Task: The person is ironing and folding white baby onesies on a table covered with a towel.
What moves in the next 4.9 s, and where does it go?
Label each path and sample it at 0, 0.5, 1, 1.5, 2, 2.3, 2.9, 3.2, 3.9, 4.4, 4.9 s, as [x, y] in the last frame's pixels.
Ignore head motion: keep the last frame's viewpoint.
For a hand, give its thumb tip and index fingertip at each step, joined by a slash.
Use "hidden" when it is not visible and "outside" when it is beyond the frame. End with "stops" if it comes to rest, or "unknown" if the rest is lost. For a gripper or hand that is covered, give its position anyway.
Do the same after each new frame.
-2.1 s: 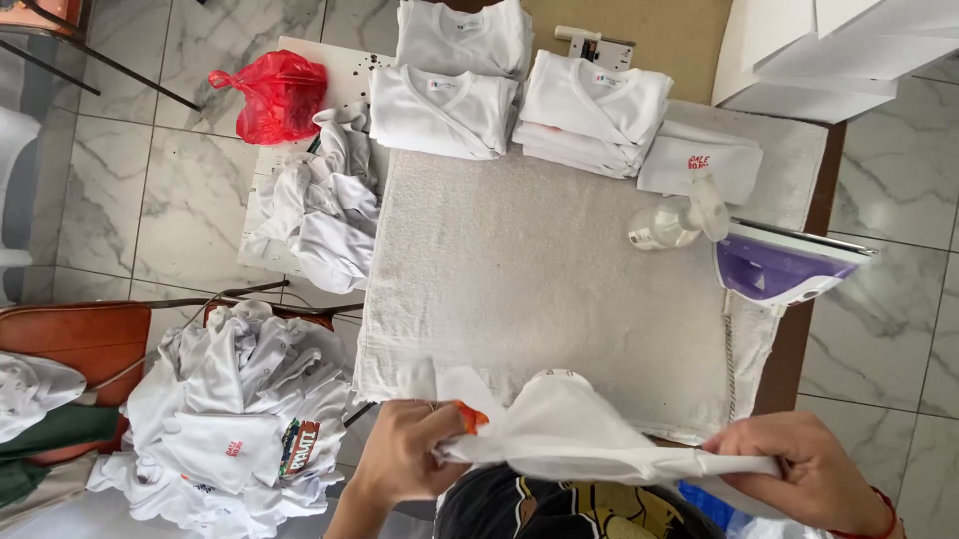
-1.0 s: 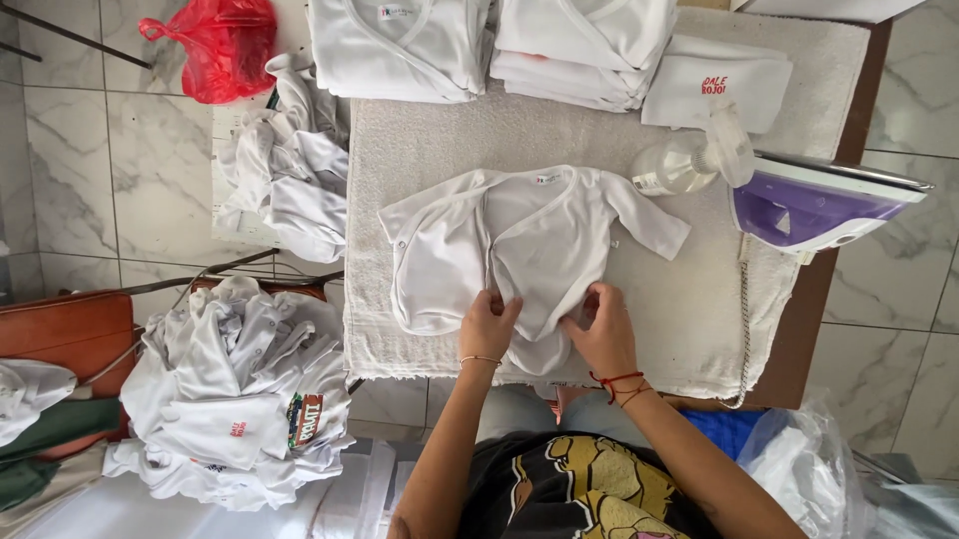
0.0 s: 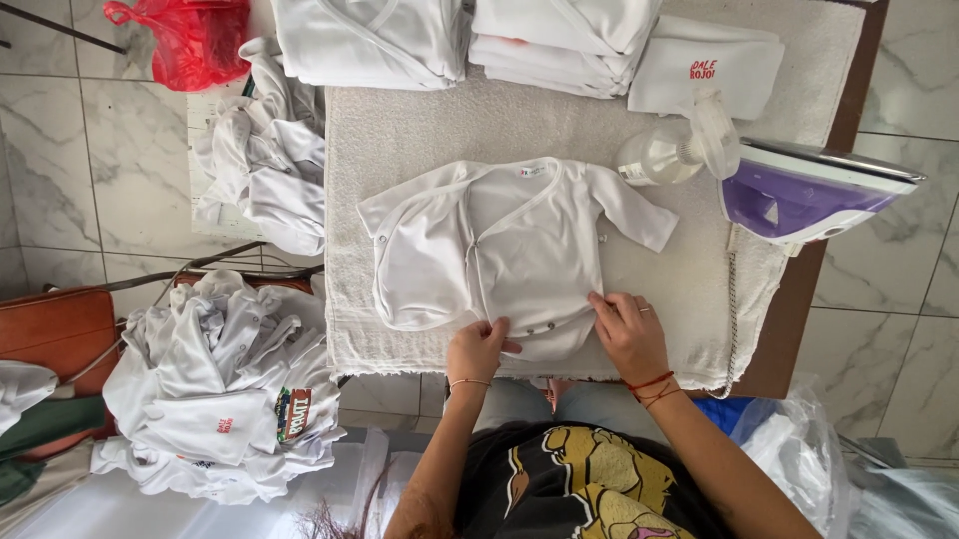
white baby onesie: [506, 247] [507, 245] [520, 246] [501, 238] [494, 226] [491, 234] [487, 235] [482, 235] [496, 242] [511, 241] [488, 248]
purple and white iron: [809, 192] [809, 192] [742, 287] [559, 253] [549, 243] [545, 238] [547, 231] [519, 258] [659, 310] [692, 300] [560, 264]
left hand: [511, 320]/[506, 344] [516, 269]/[503, 270] [574, 169]/[549, 143] [602, 169]/[596, 162] [478, 190]/[470, 176] [477, 236]/[464, 232] [463, 230]/[453, 230] [462, 230]/[452, 231] [516, 261]/[494, 251] [504, 249]/[503, 251] [485, 319]/[471, 330]
right hand: [603, 310]/[592, 300] [778, 250]/[819, 232] [716, 328]/[737, 316] [553, 259]/[552, 268] [550, 253]/[545, 260] [547, 245]/[543, 254] [555, 233]/[555, 247] [523, 263]/[522, 283] [672, 318]/[667, 330] [711, 306]/[702, 322] [545, 297]/[576, 284]

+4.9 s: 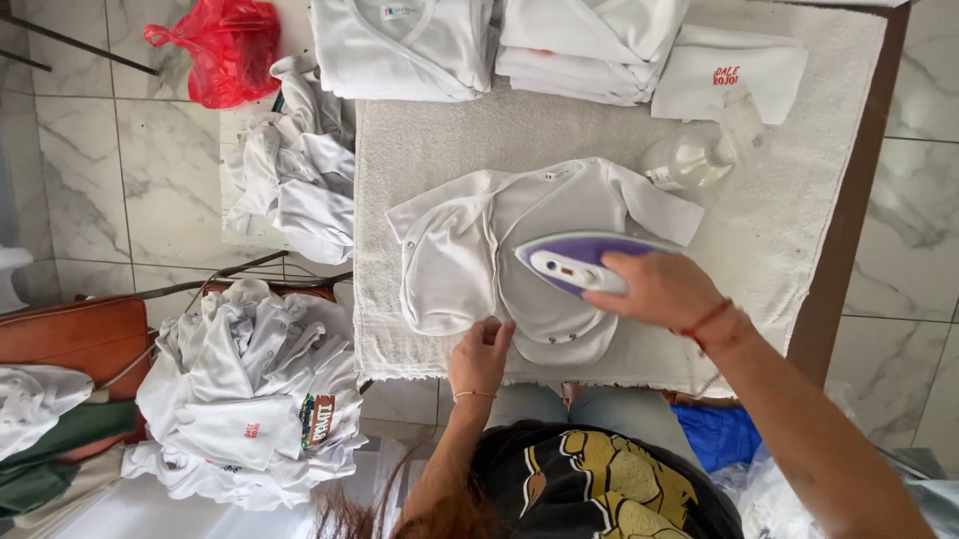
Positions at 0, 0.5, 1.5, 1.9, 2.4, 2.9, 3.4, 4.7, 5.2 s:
purple and white iron: [596, 264] [579, 257] [733, 321] [733, 321] [733, 321] [733, 321] [733, 321] [588, 367] [660, 402]
left hand: [516, 322]/[501, 334] [506, 338]/[498, 348] [516, 336]/[528, 338] [510, 338]/[528, 341] [536, 333]/[545, 331] [539, 308]/[532, 304] [553, 300]/[533, 302] [506, 310]/[507, 303] [510, 305]/[509, 302]
right hand: [581, 297]/[611, 284] [569, 286]/[601, 266] [589, 331]/[620, 312] [612, 324]/[628, 328] [587, 349]/[567, 328] [578, 317]/[585, 298] [736, 313]/[756, 305] [568, 384]/[572, 347] [655, 404]/[679, 374]

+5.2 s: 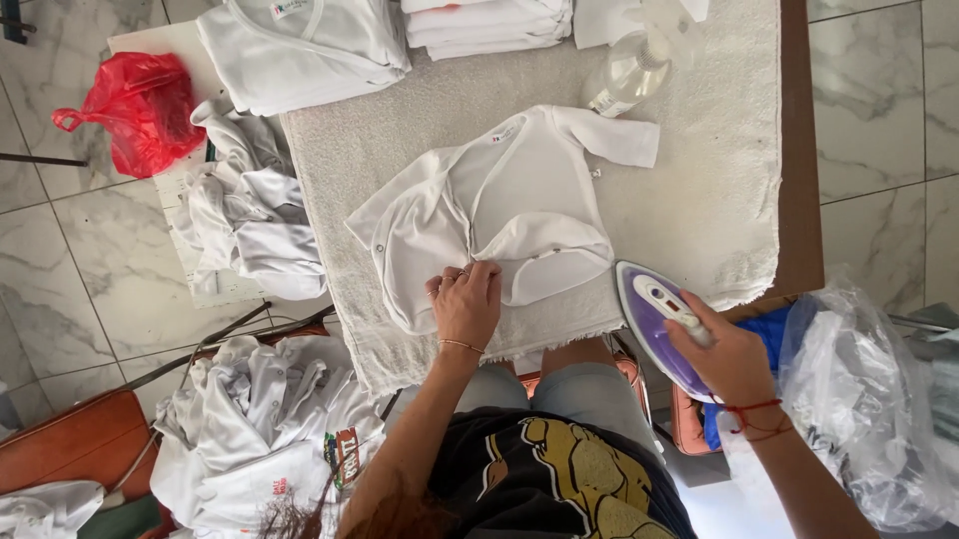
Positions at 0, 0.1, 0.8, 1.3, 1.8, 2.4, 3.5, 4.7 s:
white baby onesie: [494, 213] [494, 214] [497, 224] [488, 241] [474, 238] [464, 242] [460, 238] [499, 229]
purple and white iron: [670, 329] [695, 330] [758, 165] [746, 171] [742, 160] [688, 171] [745, 167] [745, 167]
clear plastic spray bottle: [632, 72] [632, 72] [632, 72] [632, 72] [687, 18] [699, 15] stops
left hand: [496, 280]/[494, 276] [508, 263]/[508, 263] [561, 281]/[560, 271] [533, 178]/[543, 158] [537, 180]/[519, 180] [516, 188]/[502, 192] [546, 184]/[559, 155] [436, 279]/[423, 272]
right hand: [665, 333]/[680, 297] [698, 322]/[708, 295] [752, 170]/[750, 134] [741, 170]/[752, 140] [673, 22]/outside [688, 197]/[695, 146] [686, 145]/[678, 103] [551, 245]/[548, 236]

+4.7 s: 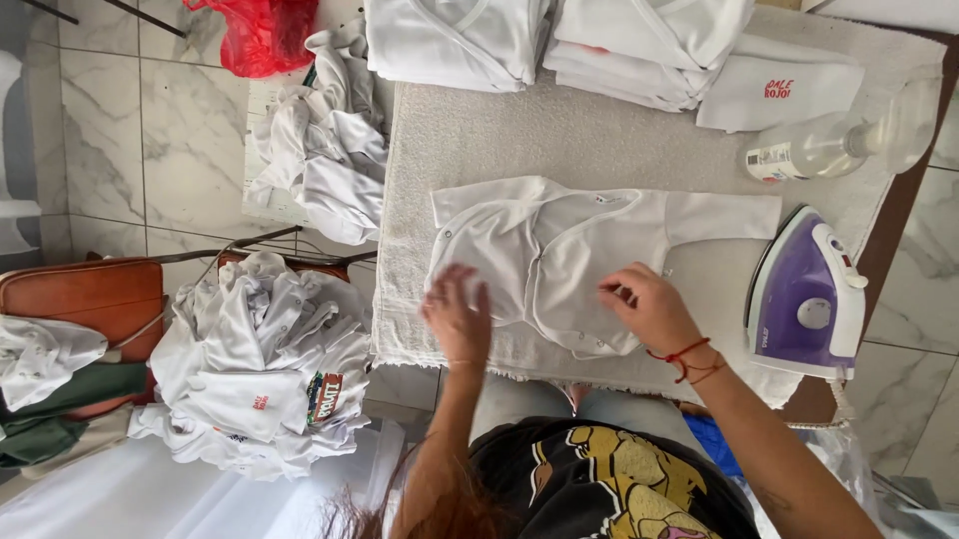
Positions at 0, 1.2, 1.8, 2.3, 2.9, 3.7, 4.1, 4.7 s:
white baby onesie: [557, 262] [612, 267] [679, 230] [557, 223] [553, 225] stops
clear plastic spray bottle: [827, 147] [827, 147] [827, 147] [827, 147] [837, 196] [693, 381] [667, 371] [815, 285]
left hand: [481, 283]/[473, 272] [551, 281]/[609, 226] [595, 216]/[606, 230] [537, 331]/[554, 318] [626, 372]/[639, 367] [612, 394]/[627, 377] [612, 394]/[628, 377] [647, 365]/[654, 352]
right hand: [599, 296]/[599, 286] [639, 291]/[627, 297] [936, 320]/[926, 311] [687, 327]/[695, 309] [849, 182]/[872, 138] [685, 407]/[676, 364] [662, 398]/[655, 366] [798, 274]/[829, 259]

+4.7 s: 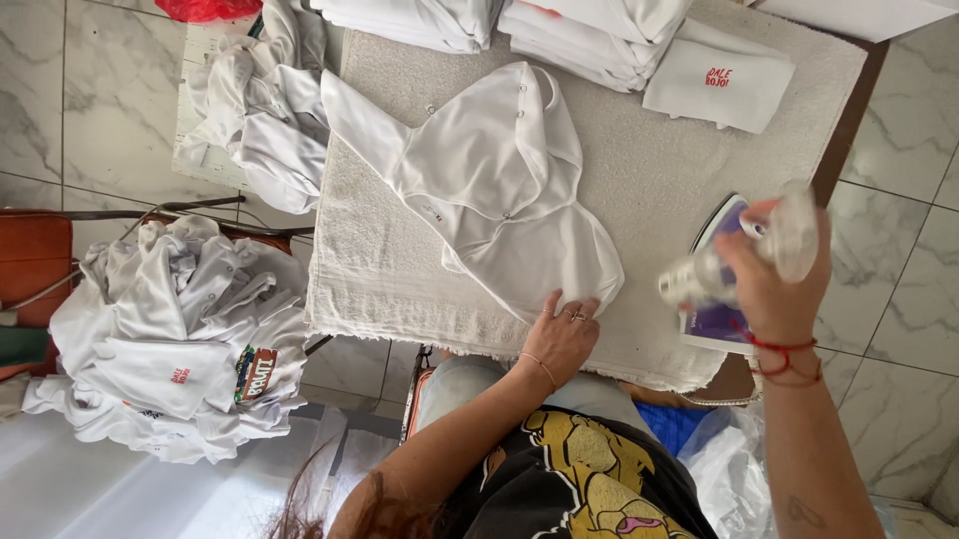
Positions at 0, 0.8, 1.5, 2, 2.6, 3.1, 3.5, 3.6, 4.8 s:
purple and white iron: [725, 281] [727, 286] [631, 308] [636, 309] [557, 269] [535, 277] [635, 288] [634, 308] [575, 265]
clear plastic spray bottle: [737, 258] [723, 186] stops
left hand: [584, 337]/[591, 325] [622, 300]/[616, 297] [481, 264]/[442, 268] [457, 275]/[470, 283] [445, 275]/[453, 260] [443, 280]/[444, 258] [467, 292]/[475, 272] [504, 292]/[513, 282] [575, 329]/[573, 332]
right hand: [721, 238]/[748, 223] [749, 279]/[770, 257] [624, 301]/[645, 275] [632, 301]/[652, 273] [543, 296]/[523, 266] [514, 298]/[495, 262] [625, 298]/[632, 258] [627, 321]/[632, 281] [563, 292]/[541, 257]

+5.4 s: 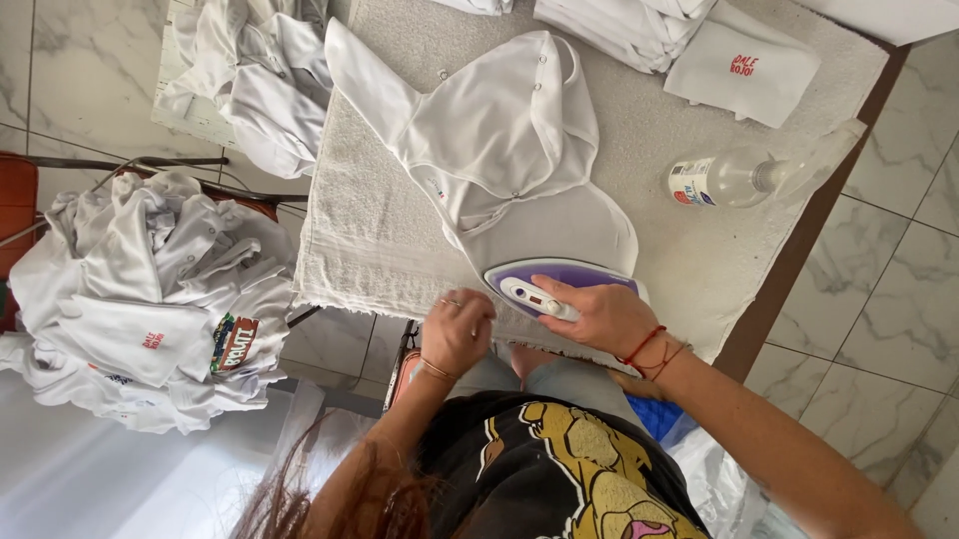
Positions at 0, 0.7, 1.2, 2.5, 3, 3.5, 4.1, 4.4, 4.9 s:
white baby onesie: [509, 172] [511, 171] [521, 167] [509, 167] [514, 164] [509, 168] [514, 158] [516, 145] [508, 150]
purple and white iron: [562, 295] [646, 302] [622, 309] [563, 282] [614, 287] [656, 325] [651, 262] [665, 301] [654, 263]
left hand: [485, 315]/[490, 318] [517, 315]/[530, 320] [520, 326]/[526, 327] [451, 238]/[440, 250] [454, 233]/[445, 239] [612, 203]/[618, 186] [617, 172]/[609, 173] [617, 161]/[600, 157] [604, 155]/[593, 149]
right hand: [546, 320]/[531, 276] [642, 307]/[658, 267] [609, 339]/[590, 300] [545, 305]/[533, 263] [600, 295]/[611, 252] [651, 315]/[675, 293] [639, 252]/[663, 231] [659, 292]/[686, 274] [645, 255]/[666, 232]

